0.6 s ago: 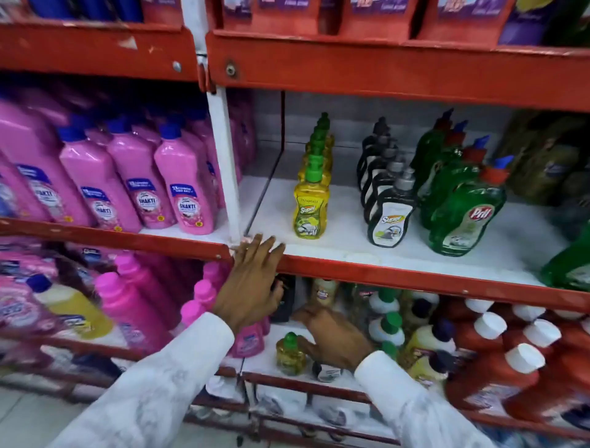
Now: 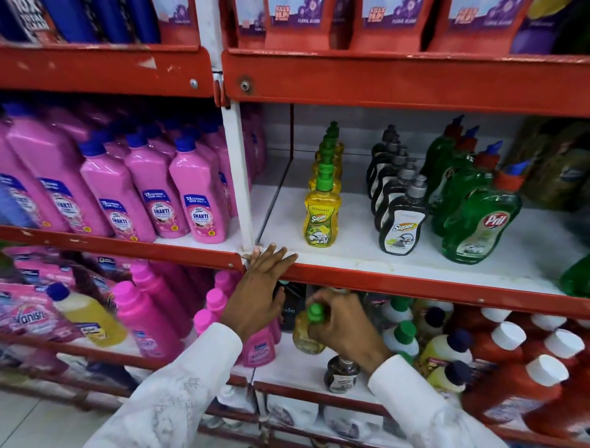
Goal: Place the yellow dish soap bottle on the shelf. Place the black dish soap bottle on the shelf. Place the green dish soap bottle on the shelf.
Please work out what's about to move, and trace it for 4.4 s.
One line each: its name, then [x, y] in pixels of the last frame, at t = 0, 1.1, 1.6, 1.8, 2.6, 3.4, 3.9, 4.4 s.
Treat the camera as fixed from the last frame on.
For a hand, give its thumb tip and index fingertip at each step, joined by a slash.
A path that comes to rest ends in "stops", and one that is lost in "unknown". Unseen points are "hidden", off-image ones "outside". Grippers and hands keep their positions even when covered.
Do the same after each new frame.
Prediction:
yellow dish soap bottle with green cap: [308, 332] [316, 233] stops
black dish soap bottle with grey cap: [341, 374] [341, 374] [341, 374] [343, 374] [431, 243] [417, 245] stops
green Pril dish soap bottle: [579, 276] [579, 276] [579, 276] [579, 276] [579, 276] [579, 276] outside [554, 243]
left hand: [280, 288]/[294, 252] [303, 297]/[296, 253] [331, 303]/[338, 265] [329, 306]/[339, 265] [331, 297]/[341, 260] [422, 318]/[428, 285] [452, 326]/[464, 282] [446, 328]/[453, 283]
right hand: [311, 328]/[305, 305] [320, 215]/[325, 183] [349, 345]/[350, 334] [349, 363]/[338, 352] [432, 226]/[436, 190] [464, 253]/[479, 220] [584, 270]/outside [544, 246]/outside

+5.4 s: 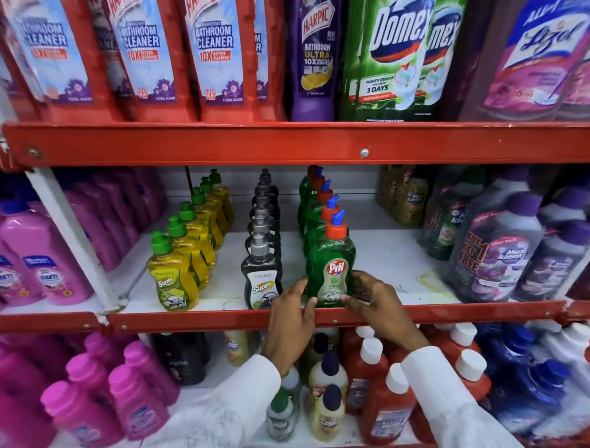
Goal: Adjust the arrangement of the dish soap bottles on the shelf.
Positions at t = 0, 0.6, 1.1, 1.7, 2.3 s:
left hand: [314, 296]/[310, 273] [304, 302]/[302, 280] [256, 301]/[253, 282] [185, 300]/[189, 291] [165, 300]/[165, 277]
right hand: [341, 298]/[343, 275] [353, 293]/[363, 273] [271, 300]/[274, 279] [245, 311]/[245, 295] [189, 299]/[195, 282]

